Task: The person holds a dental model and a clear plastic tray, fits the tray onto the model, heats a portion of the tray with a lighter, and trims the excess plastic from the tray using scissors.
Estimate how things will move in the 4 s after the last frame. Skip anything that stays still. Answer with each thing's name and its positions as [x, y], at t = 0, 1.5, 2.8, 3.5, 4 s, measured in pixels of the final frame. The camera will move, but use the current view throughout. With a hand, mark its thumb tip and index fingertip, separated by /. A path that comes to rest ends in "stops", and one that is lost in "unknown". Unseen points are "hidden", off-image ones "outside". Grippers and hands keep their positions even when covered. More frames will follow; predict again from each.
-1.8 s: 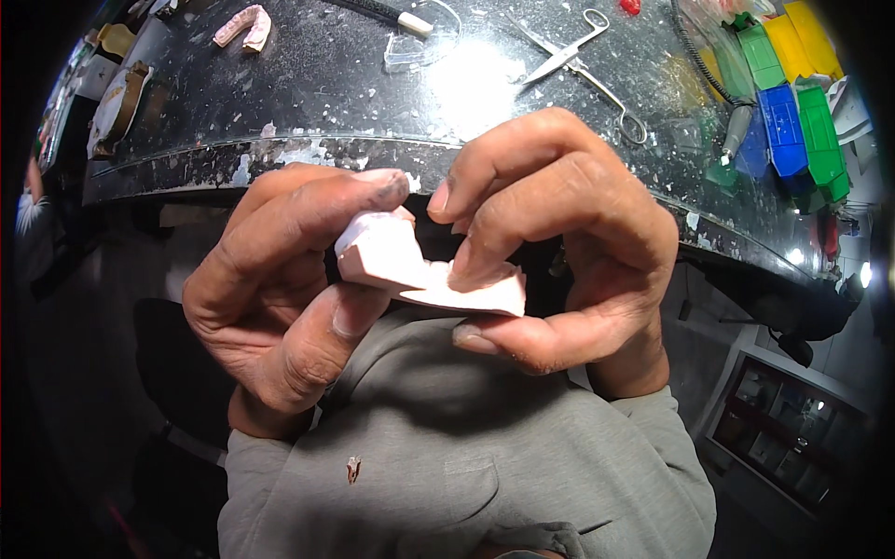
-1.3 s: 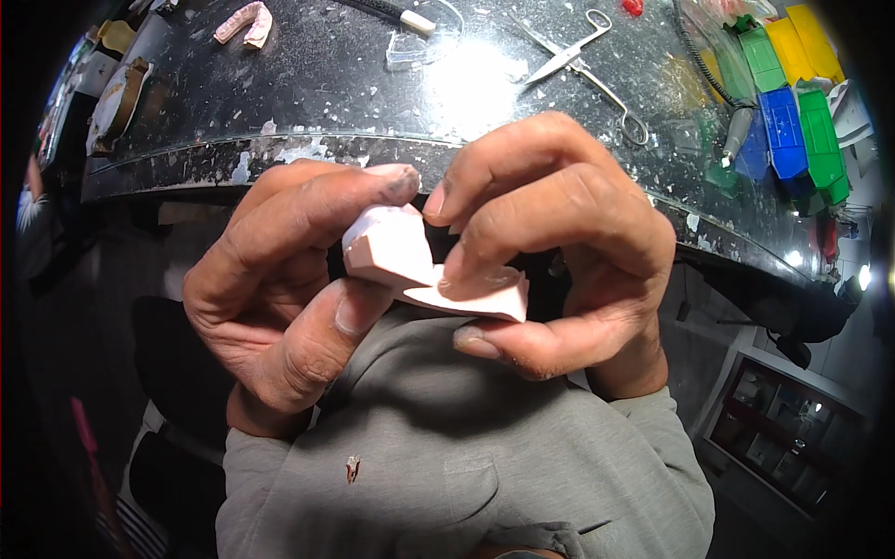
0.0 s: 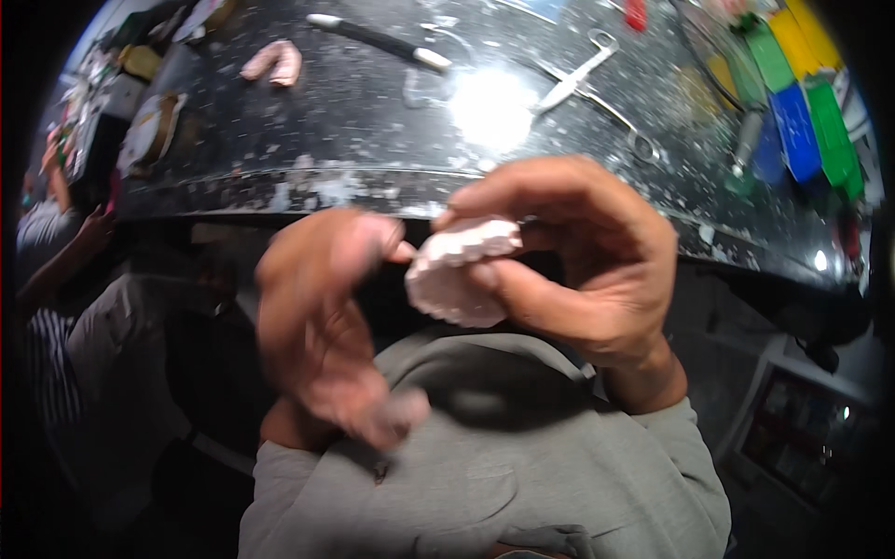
pink plaster dental model: [456, 274] [465, 54] [486, 62] stops
clear plastic dental tray: [442, 252] [480, 74] [480, 41] [488, 56] [551, 77]
left hand: [430, 371]/[367, 237] [456, 134]/[383, 95] [431, 71]/[436, 18] [489, 89]/[469, 36] [534, 109]/[520, 63]
right hand: [491, 268]/[481, 189] [519, 151]/[552, 96] [520, 89]/[535, 12] [547, 76]/[547, 55] [564, 91]/[561, 61]

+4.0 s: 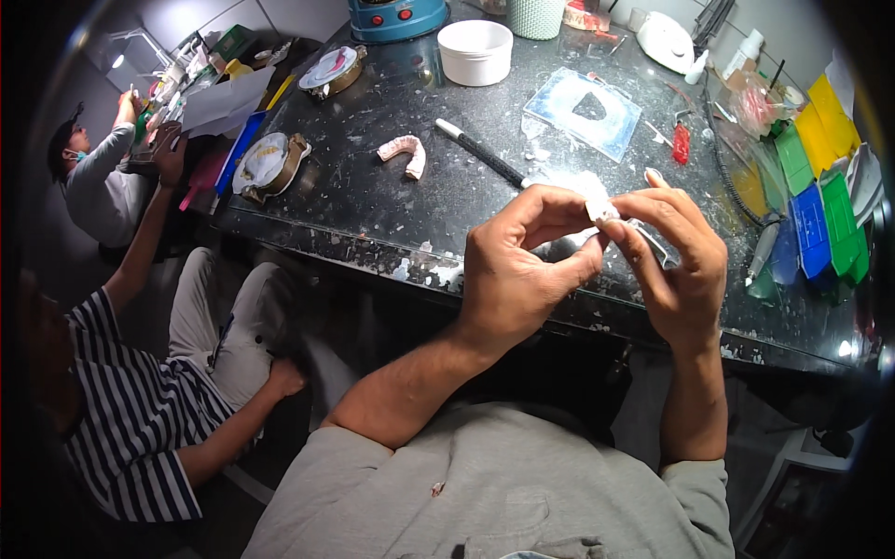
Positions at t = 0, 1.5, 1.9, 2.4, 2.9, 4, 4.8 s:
clear plastic dental tray: [610, 218] [575, 267] [549, 254] [519, 231] [522, 227] [527, 209] [527, 201]
left hand: [596, 239]/[591, 206] [552, 292]/[555, 259] [543, 287]/[538, 268] [518, 282]/[513, 251] [521, 281]/[514, 261] [512, 263]/[512, 248] [505, 251]/[513, 222]
right hand: [617, 228]/[618, 208] [581, 296]/[593, 260] [571, 286]/[575, 266] [564, 284]/[585, 245] [561, 287]/[571, 262] [550, 292]/[552, 254] [548, 291]/[571, 216]

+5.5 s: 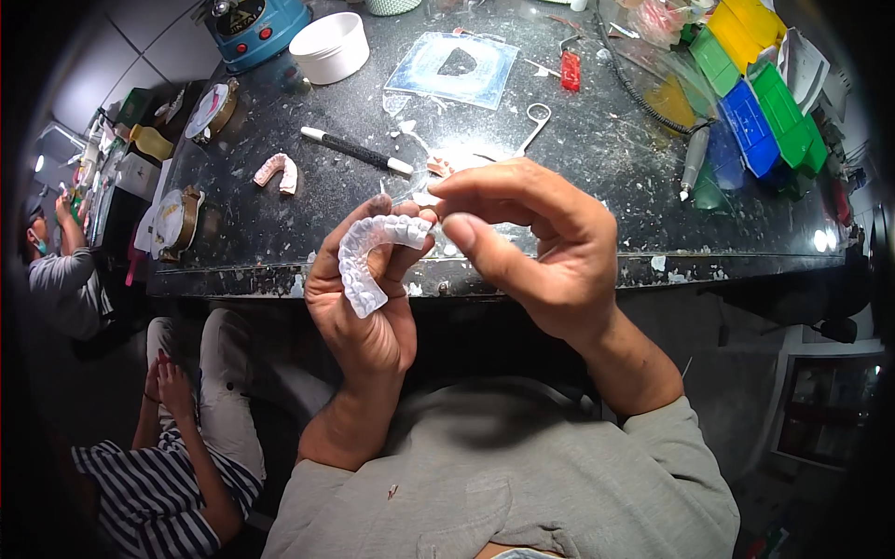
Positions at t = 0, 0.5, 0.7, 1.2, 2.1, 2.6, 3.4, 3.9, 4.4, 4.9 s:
clear plastic dental tray: [366, 249] [368, 247] [366, 244] [371, 265] [417, 265] [420, 89] [427, 68] [435, 69] [436, 73] [447, 78]
red lighter: [571, 70] [571, 70] [571, 70] [571, 70] [571, 70] [577, 75] [550, 82] [560, 81] [552, 91] [538, 107]
left hand: [372, 242]/[379, 201] [375, 254]/[361, 208] [375, 244]/[370, 212] [373, 261]/[360, 225] [375, 247]/[389, 208] [369, 73]/[385, 62] [383, 58]/[387, 38] [397, 61]/[391, 34] [378, 49]/[405, 48] [393, 47]/[426, 53]
right hand: [455, 236]/[450, 187] [423, 245]/[413, 197] [425, 244]/[410, 188] [438, 233]/[415, 203] [466, 228]/[434, 195] [566, 68]/[593, 63] [546, 34]/[509, 13] [563, 47]/[504, 26] [559, 54]/[529, 42] [532, 68]/[513, 53]

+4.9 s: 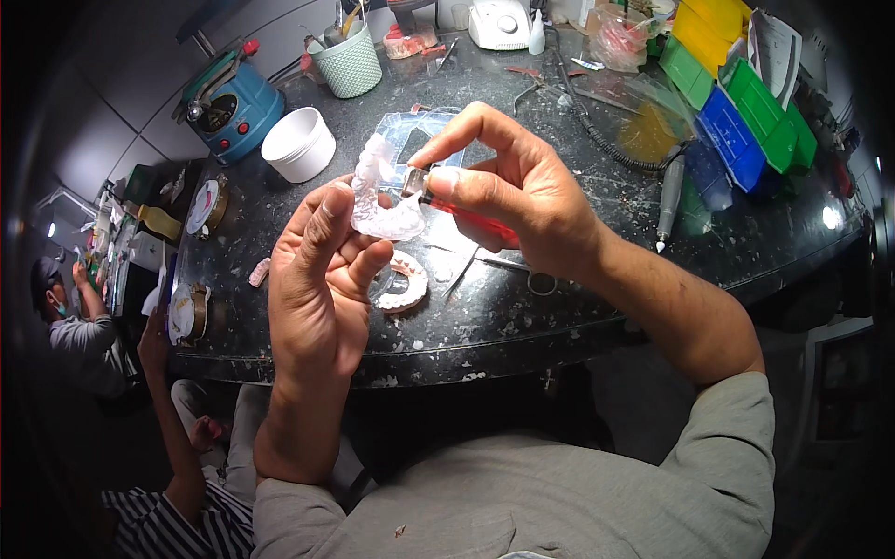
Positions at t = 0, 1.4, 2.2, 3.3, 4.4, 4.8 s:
clear plastic dental tray: [375, 201] [362, 223] [369, 218] [391, 215] [408, 259] [407, 270]
red lighter: [464, 212] [487, 246] [472, 220] [460, 124] [461, 131] [457, 134]
left hand: [315, 190]/[356, 175] [304, 211]/[328, 184] [307, 205]/[341, 185] [349, 225]/[364, 194] [397, 225]/[407, 199] [401, 233]/[412, 208]
right hand: [440, 186]/[429, 164] [449, 231]/[404, 217] [450, 193]/[429, 168] [436, 186]/[416, 174] [430, 205]/[418, 193] [436, 206]/[419, 197]

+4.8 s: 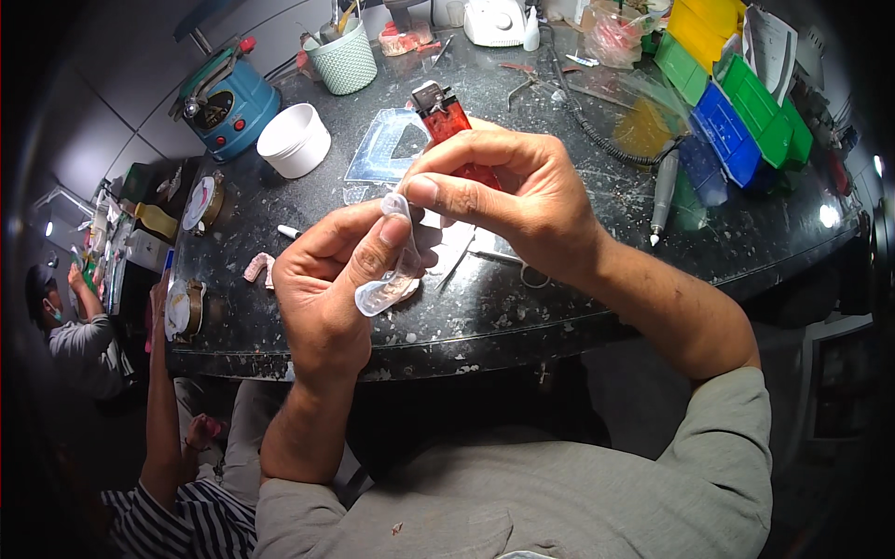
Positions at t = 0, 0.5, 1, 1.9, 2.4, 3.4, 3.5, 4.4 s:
clear plastic dental tray: [399, 260] [399, 254] [394, 236] [386, 233] [365, 207] [357, 211] stops
red lighter: [449, 126] [446, 142] [446, 132] [460, 207] [452, 185] [454, 151] stops
left hand: [393, 223]/[404, 199] [394, 227]/[410, 206] [378, 222]/[385, 184] [383, 205]/[356, 160] [349, 239]/[360, 197] [382, 216]/[386, 185] [376, 216]/[382, 187] [389, 211]/[387, 186]
right hand: [427, 195]/[411, 188] [408, 221]/[407, 194] [421, 189]/[404, 181] [426, 191]/[405, 183] [436, 167]/[406, 157] [424, 191]/[409, 168] stops

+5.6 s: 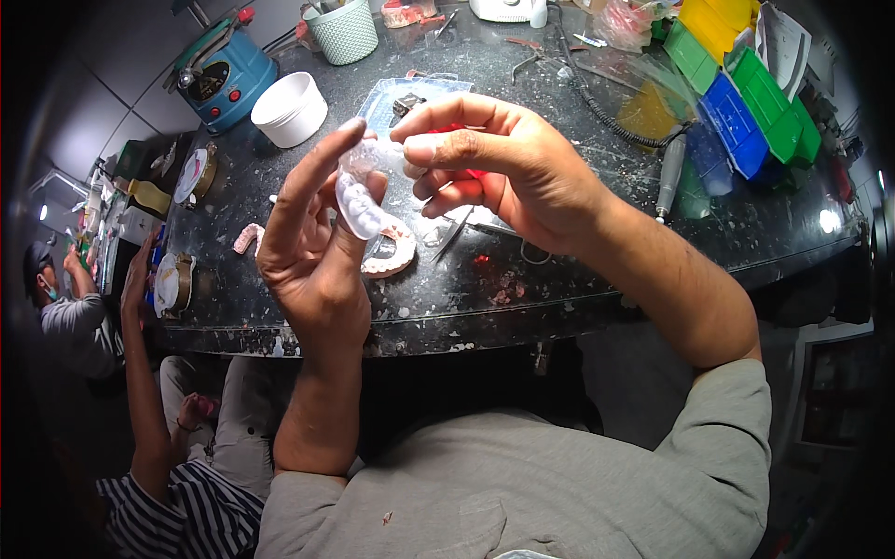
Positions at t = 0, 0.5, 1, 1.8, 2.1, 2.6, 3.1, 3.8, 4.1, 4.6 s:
clear plastic dental tray: [361, 182] [363, 163] [370, 150] [375, 154] [373, 153] [372, 147] [320, 78] [289, 49] [296, 60] [307, 62]
red lighter: [445, 145] [440, 122] [437, 118] [430, 112] [429, 102] [439, 112] [493, 96] [542, 85] [557, 82] [557, 82]
steel scissors: [467, 222] [467, 222] [467, 222] [467, 222] [467, 222] [467, 222] [467, 222] [491, 93] [424, 136] [445, 82]
left hand: [365, 188]/[331, 126] [314, 175]/[346, 173] [370, 188]/[373, 167] [370, 188]/[381, 166] [359, 190]/[372, 169] [369, 189]/[366, 160] [298, 93]/[310, 75] [263, 79]/[282, 60] [273, 83]/[296, 66] [286, 87]/[301, 67]
right hand: [428, 139]/[398, 134] [415, 150]/[403, 143] [415, 150]/[406, 158] [413, 148]/[404, 159] [419, 134]/[405, 150] [414, 152]/[403, 156] [527, 111]/[540, 63] [508, 83]/[475, 85] [485, 109]/[443, 146] [483, 118]/[477, 102]

